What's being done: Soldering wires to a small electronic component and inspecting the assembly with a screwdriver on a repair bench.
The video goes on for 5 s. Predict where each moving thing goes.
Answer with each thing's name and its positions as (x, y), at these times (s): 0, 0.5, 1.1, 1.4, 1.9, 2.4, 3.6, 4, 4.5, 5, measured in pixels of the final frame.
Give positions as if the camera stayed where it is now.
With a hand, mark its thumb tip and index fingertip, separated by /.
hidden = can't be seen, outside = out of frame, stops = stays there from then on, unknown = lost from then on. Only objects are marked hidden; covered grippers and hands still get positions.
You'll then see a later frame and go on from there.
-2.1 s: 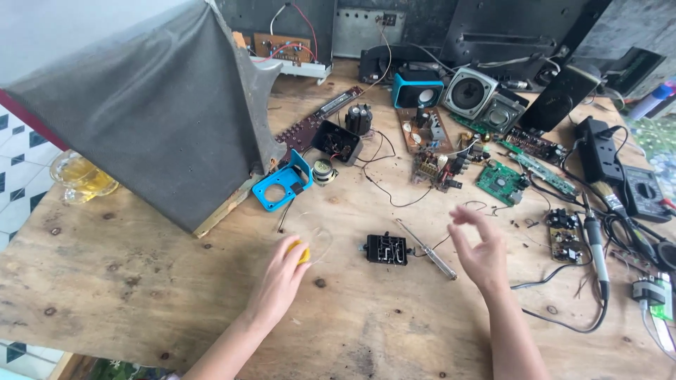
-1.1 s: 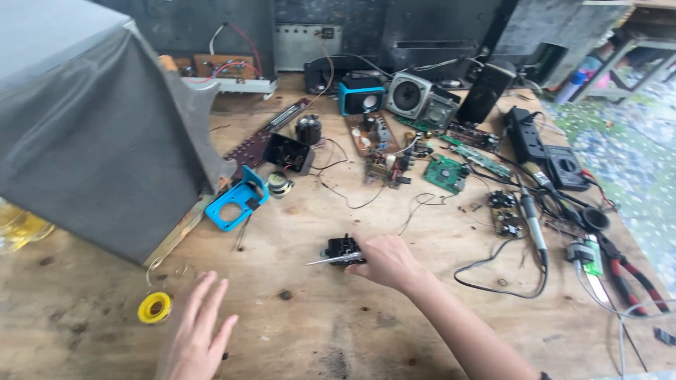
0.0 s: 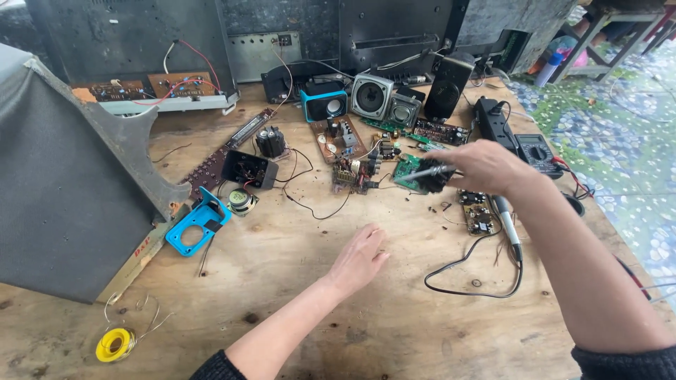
clear-handled screwdriver: (430, 172) (446, 121) (422, 234) (433, 242) (480, 213) (499, 216) (452, 289) (452, 286) (444, 290) (323, 253)
black electronic module with heatsink: (433, 175) (454, 127) (424, 234) (430, 244) (447, 241) (474, 238) (464, 240) stops
black plastic speaker housing: (249, 170) (249, 170) (249, 170) (249, 170) (249, 170) (249, 170) (257, 171) (264, 176) (288, 210) (287, 228)
small round speaker driver: (241, 202) (241, 202) (241, 202) (241, 202) (241, 202) (241, 202) (241, 202) (241, 202) (255, 232) hidden
left hand: (386, 255)/(386, 236) (420, 221)/(421, 201) (383, 227)/(383, 219) (396, 243)/(403, 230) (437, 260)/(449, 235) (470, 260)/(473, 235) (228, 176)/(245, 150) (237, 184)/(251, 160) (265, 220)/(276, 198) (258, 263)/(258, 197)
right hand: (448, 182)/(424, 152) (459, 147)/(455, 112) (440, 240)/(415, 213) (453, 249)/(420, 225) (468, 228)/(496, 215) (502, 232)/(513, 222) (454, 314)/(453, 295) (453, 310)/(451, 293) (444, 309)/(443, 294) (316, 282)/(332, 232)

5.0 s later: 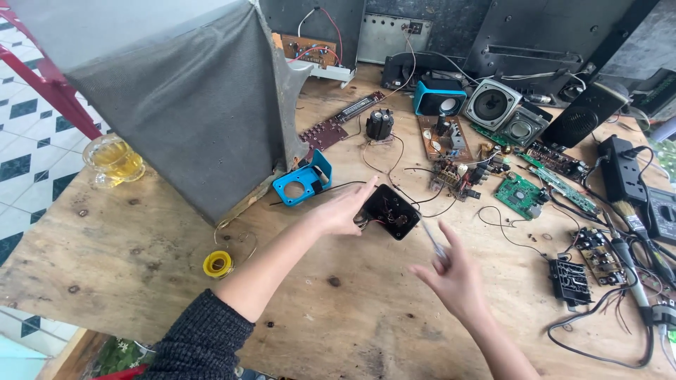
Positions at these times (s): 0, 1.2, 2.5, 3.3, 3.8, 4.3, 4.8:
clear-handled screwdriver: (436, 245) (444, 265) (485, 295) (451, 286) (440, 274) (444, 278) (442, 288)
black plastic speaker housing: (389, 211) (416, 262) (413, 264) (413, 262) (414, 259) (413, 260) (411, 265)
left hand: (362, 234)/(378, 174) (385, 277)/(406, 225) (387, 274)/(406, 241) (388, 273)/(406, 240) (389, 273)/(405, 237) (387, 273)/(405, 237) (387, 284)/(403, 240)
right hand: (415, 270)/(442, 228) (435, 292)/(436, 245) (477, 302)/(486, 303) (442, 292)/(455, 286) (441, 281)/(440, 276) (441, 287)/(443, 279) (427, 289)/(440, 279)

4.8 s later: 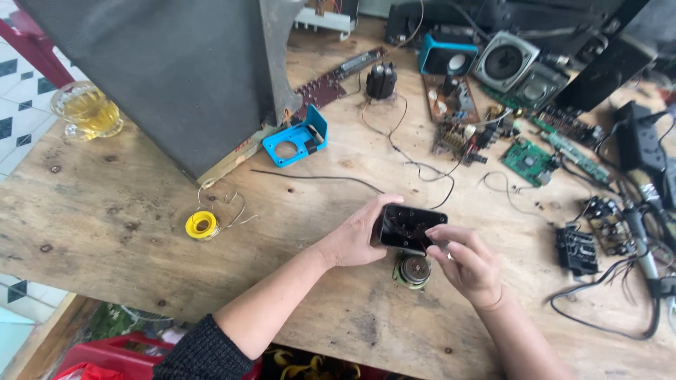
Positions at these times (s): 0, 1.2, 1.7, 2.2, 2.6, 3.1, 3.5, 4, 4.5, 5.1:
clear-handled screwdriver: (444, 250) (468, 242) (458, 242) (480, 221) (458, 212) (455, 177) (479, 156) (472, 156) (473, 163) (473, 163)
black plastic speaker housing: (410, 229) (412, 210) (415, 211) (412, 220) (413, 212) (413, 184) (436, 159) (436, 159) (437, 164) (437, 167)
left hand: (383, 248)/(402, 201) (405, 234)/(402, 182) (410, 232)/(401, 183) (404, 238)/(398, 191) (409, 232)/(403, 187) (410, 202)/(404, 160) (428, 177)/(426, 137) (427, 176)/(424, 137) (427, 182)/(426, 141) (426, 183)/(425, 143)
right hand: (427, 252)/(443, 240) (464, 236)/(457, 229) (459, 241)/(442, 228) (472, 229)/(509, 217) (457, 224)/(471, 202) (463, 190)/(479, 162) (486, 169)/(505, 150) (478, 173)/(491, 148) (473, 176)/(493, 151) (473, 176)/(491, 153)

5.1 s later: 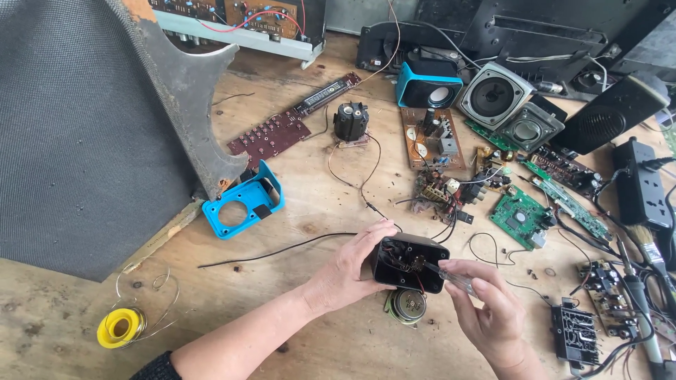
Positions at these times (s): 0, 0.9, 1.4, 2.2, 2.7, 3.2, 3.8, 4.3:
clear-handled screwdriver: (454, 279) (448, 272) (449, 285) (454, 281) (439, 289) (443, 301) (446, 288) (456, 289)
right hand: (454, 287)/(478, 281) (461, 282)/(464, 278) (460, 293)/(462, 285) (463, 290)/(475, 277) (453, 302)/(449, 294) (445, 308)/(436, 302) (443, 300)/(454, 289) (446, 296)/(465, 281)

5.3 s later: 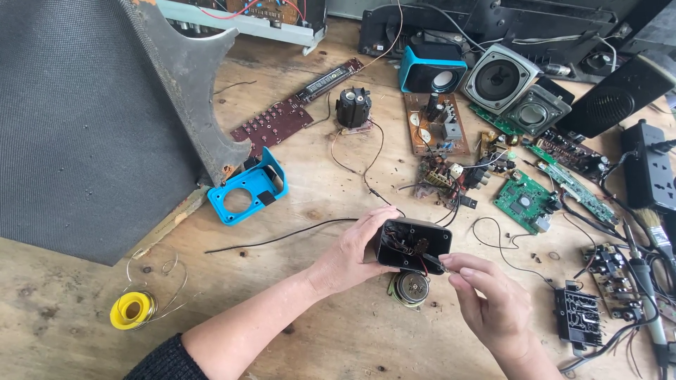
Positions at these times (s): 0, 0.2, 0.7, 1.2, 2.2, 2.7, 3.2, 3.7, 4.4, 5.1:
clear-handled screwdriver: (443, 267) (443, 268) (438, 274) (442, 271) (438, 277) (448, 286) (437, 292) (440, 286) (444, 259) (448, 285)
right hand: (456, 279)/(465, 271) (453, 279)/(464, 273) (451, 285)/(442, 278) (451, 277)/(451, 267) (448, 284)/(440, 283) (443, 293)/(432, 286) (438, 296)/(425, 292) (443, 291)/(431, 288) (462, 269)/(461, 260) (443, 290)/(434, 287)

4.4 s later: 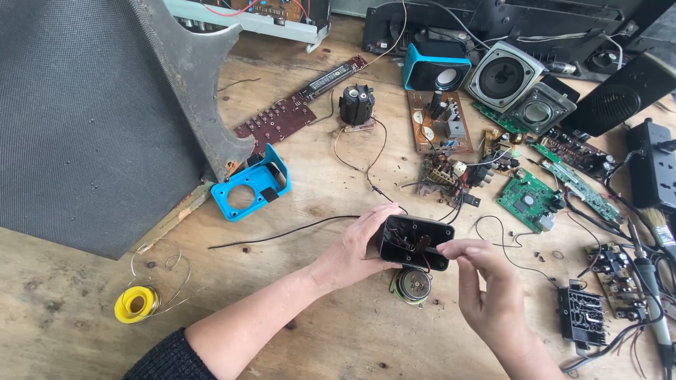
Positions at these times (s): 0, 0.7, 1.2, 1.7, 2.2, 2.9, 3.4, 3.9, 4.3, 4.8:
clear-handled screwdriver: (446, 254) (450, 281) (448, 283) (449, 277) (454, 269) (455, 270) (455, 274) (454, 259) (454, 270) (450, 254)
right hand: (464, 265)/(463, 256) (445, 286)/(436, 283) (443, 288)/(433, 285) (451, 279)/(442, 281) (454, 275)/(450, 274) (459, 273)/(449, 273) (452, 281)/(441, 280) (464, 268)/(464, 270) (454, 275)/(445, 276) (470, 262)/(469, 263)

